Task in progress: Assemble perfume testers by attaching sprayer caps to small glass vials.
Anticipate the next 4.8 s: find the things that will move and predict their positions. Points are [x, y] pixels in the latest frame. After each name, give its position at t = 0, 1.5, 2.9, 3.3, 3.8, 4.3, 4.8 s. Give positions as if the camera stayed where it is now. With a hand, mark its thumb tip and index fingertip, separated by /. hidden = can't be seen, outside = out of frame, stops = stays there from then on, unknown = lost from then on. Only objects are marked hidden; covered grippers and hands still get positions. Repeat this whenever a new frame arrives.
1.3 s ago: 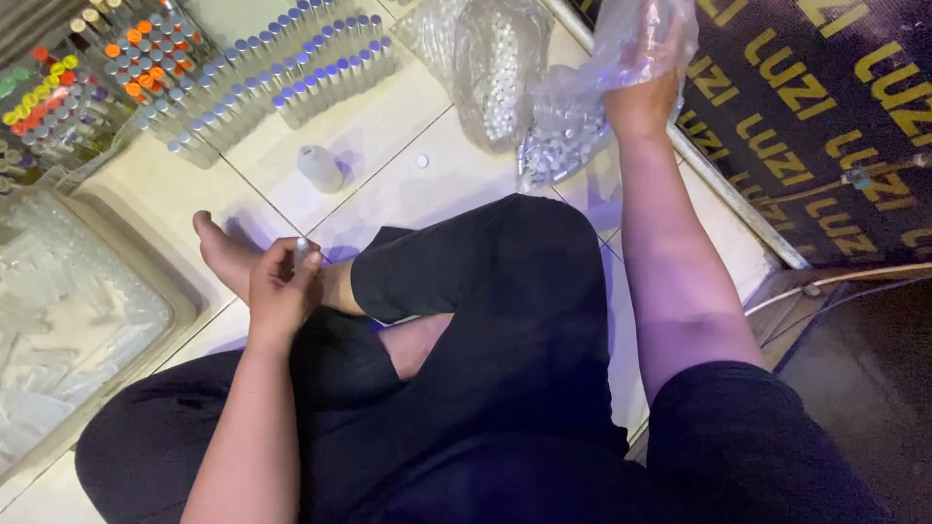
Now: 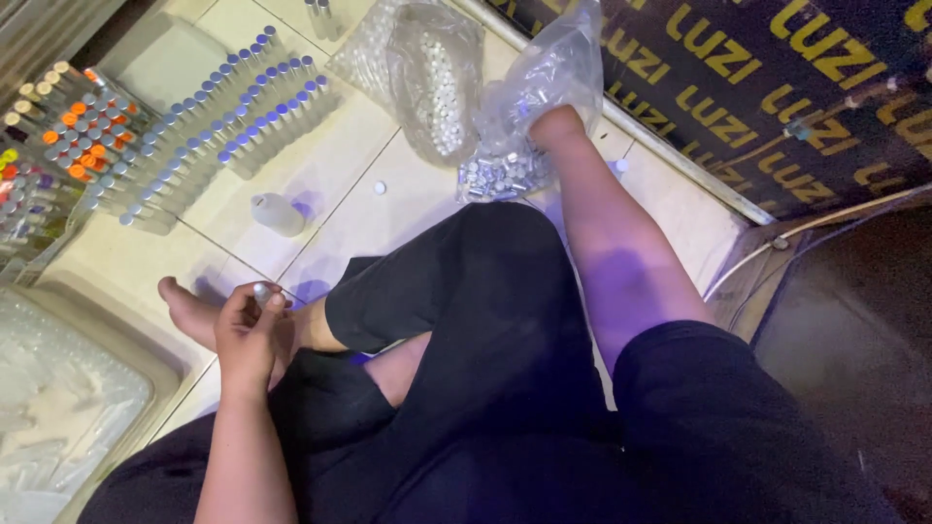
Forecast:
small clear glass vial: [261, 295] [292, 311] [295, 317] [296, 318] [300, 323] [309, 327] [327, 338]
shiny silver vial cap: hidden [305, 295] [311, 299] [312, 301] [317, 306] [323, 312] [343, 323]
left hand: [280, 293]/[275, 287] [310, 305]/[302, 295] [315, 312]/[304, 298] [316, 312]/[306, 298] [323, 317]/[311, 302] [327, 321]/[309, 314] [345, 341]/[325, 338]
right hand: [533, 122]/[542, 124] [297, 278]/[317, 293] [309, 292]/[309, 280] [309, 293]/[317, 294] [312, 296]/[320, 302] [309, 307]/[323, 310] [321, 309]/[335, 322]

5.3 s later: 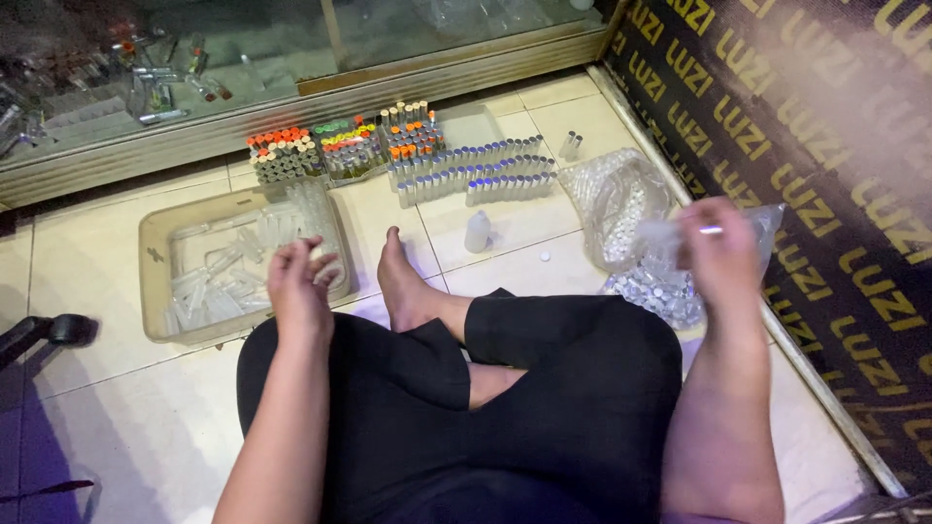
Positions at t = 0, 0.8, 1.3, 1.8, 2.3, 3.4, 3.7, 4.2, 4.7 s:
small clear glass vial: [666, 233] [461, 305] [466, 296] [527, 280] [637, 268] [627, 242] [514, 335] [472, 323] [476, 298]
shiny silver vial cap: [708, 230] [484, 303] [495, 292] [557, 279] [652, 267] [648, 260] [538, 320] [504, 317] [494, 304]
left hand: [300, 241]/[303, 244] [456, 237]/[493, 246] [442, 251]/[396, 224] [398, 239]/[407, 229] [343, 248]/[372, 242] [341, 244]/[376, 240] [416, 296]/[434, 300] [447, 265]/[479, 266] [444, 235]/[400, 209]
right hand: [681, 215]/[684, 214] [465, 286]/[468, 299] [462, 296]/[480, 312] [527, 261]/[534, 264] [638, 240]/[644, 248] [638, 235]/[639, 242] [519, 324]/[521, 325] [478, 317]/[486, 321] [466, 290]/[467, 286]

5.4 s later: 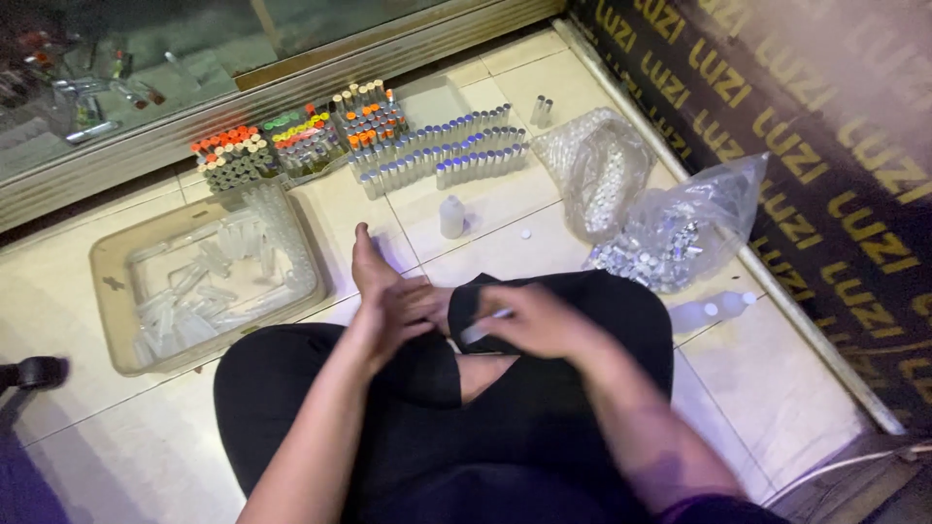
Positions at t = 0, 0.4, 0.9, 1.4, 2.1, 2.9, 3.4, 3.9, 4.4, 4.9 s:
small clear glass vial: [475, 332] [436, 299] [526, 259] [623, 216] [474, 278] [489, 324] [458, 352] [427, 329] [434, 314] [528, 267]
shiny silver vial cap: [501, 314] [457, 303] [556, 269] [668, 231] [506, 273] [512, 308] [481, 332] [464, 321] [453, 315] [547, 275]
left hand: [388, 274]/[425, 278] [410, 232]/[357, 221] [289, 248]/[347, 234] [238, 264]/[290, 248] [363, 217]/[413, 216] [380, 288]/[400, 290] [411, 289]/[448, 297] [381, 232]/[449, 230] [418, 257]/[358, 224] [306, 242]/[357, 227]
right hand: [478, 325]/[479, 322] [415, 302]/[422, 291] [628, 235]/[615, 235] [638, 210]/[641, 210] [471, 265]/[477, 272] [492, 321]/[490, 316] [459, 342]/[463, 342] [427, 323]/[437, 323] [412, 319]/[422, 313] [523, 270]/[532, 269]

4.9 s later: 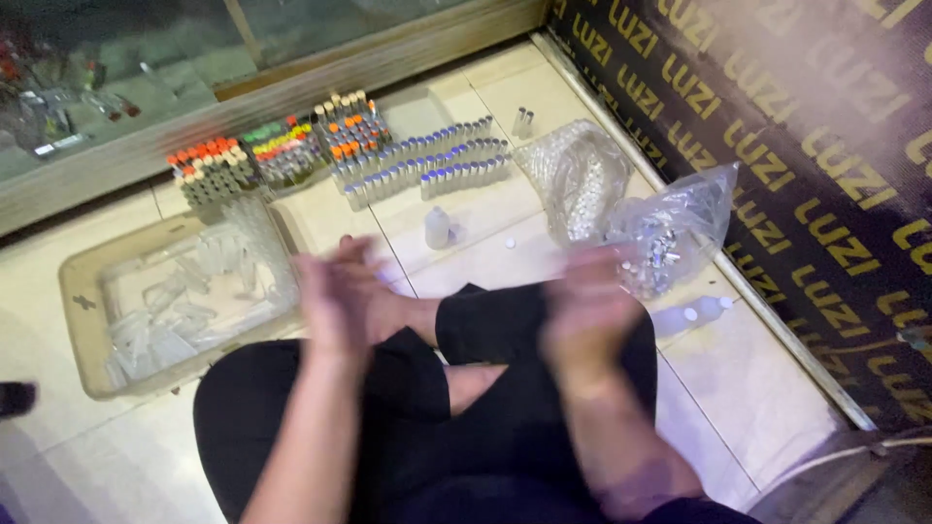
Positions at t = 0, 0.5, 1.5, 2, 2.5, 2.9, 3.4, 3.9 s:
small clear glass vial: [524, 280] [617, 232] [544, 282] [506, 329] [473, 346] [432, 310] [428, 299] hidden
shiny silver vial cap: [543, 287] [638, 245] [568, 268] [527, 313] [491, 331] [452, 315] [452, 300] hidden
left hand: [301, 257]/[352, 242] [262, 284]/[310, 270] [306, 294]/[343, 287] [347, 285]/[385, 290] [394, 302]/[430, 304] [387, 254]/[412, 257] [351, 252]/[398, 257] [311, 244]/[382, 237]
right hand: [519, 283]/[528, 281] [610, 221]/[615, 222] [555, 275]/[548, 270] [505, 325]/[505, 324] [475, 341]/[464, 342] [422, 309]/[420, 307] [412, 302]/[424, 302] [515, 249]/[517, 248]

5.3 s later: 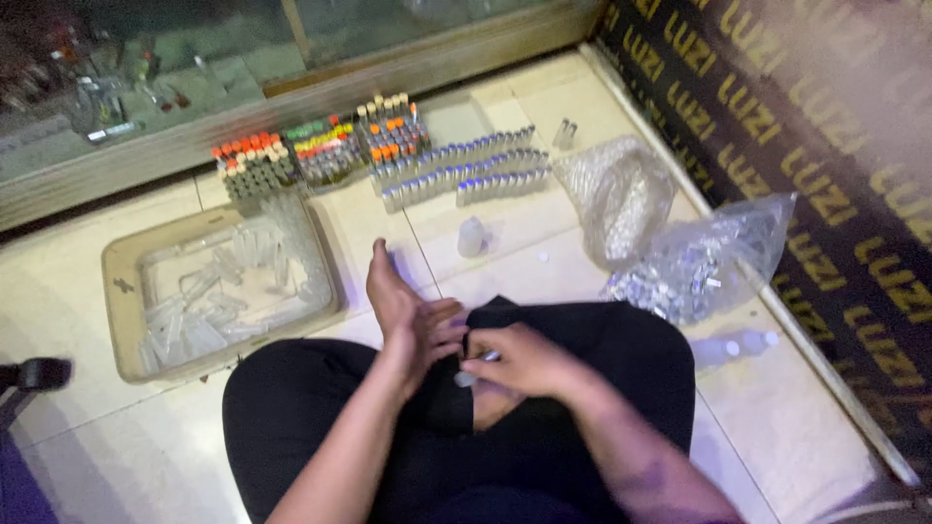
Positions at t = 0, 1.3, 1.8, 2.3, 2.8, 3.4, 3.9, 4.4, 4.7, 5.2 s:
small clear glass vial: [467, 376] [533, 308] [503, 342] [453, 376] [455, 318] [449, 313] [523, 276] [605, 235] [446, 346] [451, 316]
shiny silver vial cap: [491, 357] [569, 300] [532, 326] [481, 358] [473, 323] [466, 318] [595, 254] [644, 250] [477, 335] [469, 321]
left hand: [373, 248]/[445, 296] [340, 274]/[382, 273] [416, 261]/[382, 240] [421, 293]/[463, 311] [433, 243]/[417, 240] [432, 255]/[381, 243] [326, 241]/[357, 235] [274, 260]/[310, 251] [415, 250]/[378, 243] [450, 271]/[378, 243]
right hand: [466, 367]/[471, 364] [541, 304]/[538, 300] [499, 331]/[505, 332] [451, 362]/[463, 365] [442, 315]/[451, 323] [433, 312]/[437, 316] [607, 216]/[590, 222] [612, 234]/[614, 226] [448, 342]/[457, 341] [434, 315]/[431, 307]

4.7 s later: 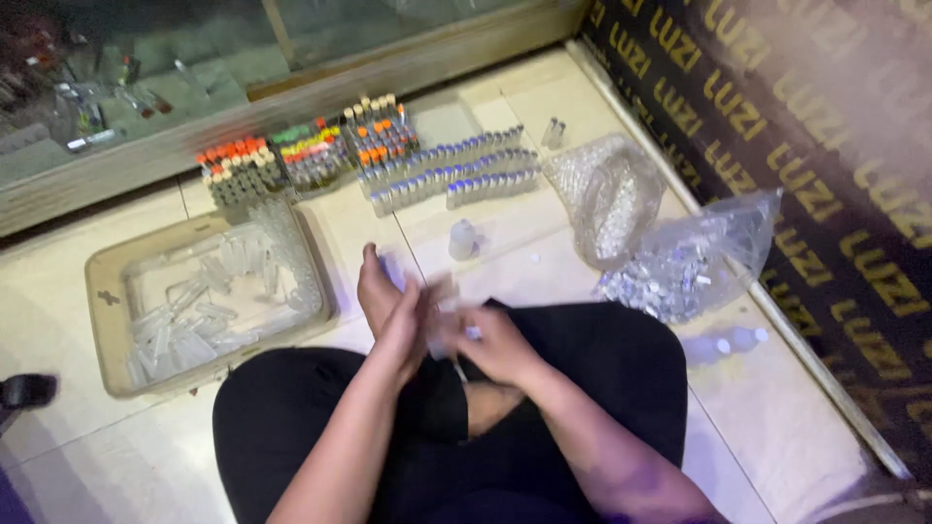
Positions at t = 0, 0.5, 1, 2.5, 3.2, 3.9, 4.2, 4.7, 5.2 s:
small clear glass vial: [441, 344] [445, 313] [619, 207] [466, 337] [480, 313] [527, 294] [464, 290] [523, 263] [596, 229]
shiny silver vial cap: [472, 332] [463, 318] [657, 243] [489, 318] [505, 303] [554, 282] [498, 281] [560, 261] [641, 236]
left hand: [407, 248]/[369, 241] [443, 268]/[369, 241] [276, 251]/[319, 239] [403, 271]/[441, 277] [364, 261]/[387, 252] [354, 259]/[372, 251] [414, 254]/[385, 243] [325, 234]/[366, 221] [264, 256]/[310, 244]
right hand: [442, 339]/[451, 338] [428, 313]/[424, 304] [632, 205]/[637, 202] [463, 332]/[466, 330] [481, 308]/[481, 303] [529, 291]/[527, 286] [457, 296]/[459, 299] [584, 240]/[578, 246] [598, 222]/[608, 213]

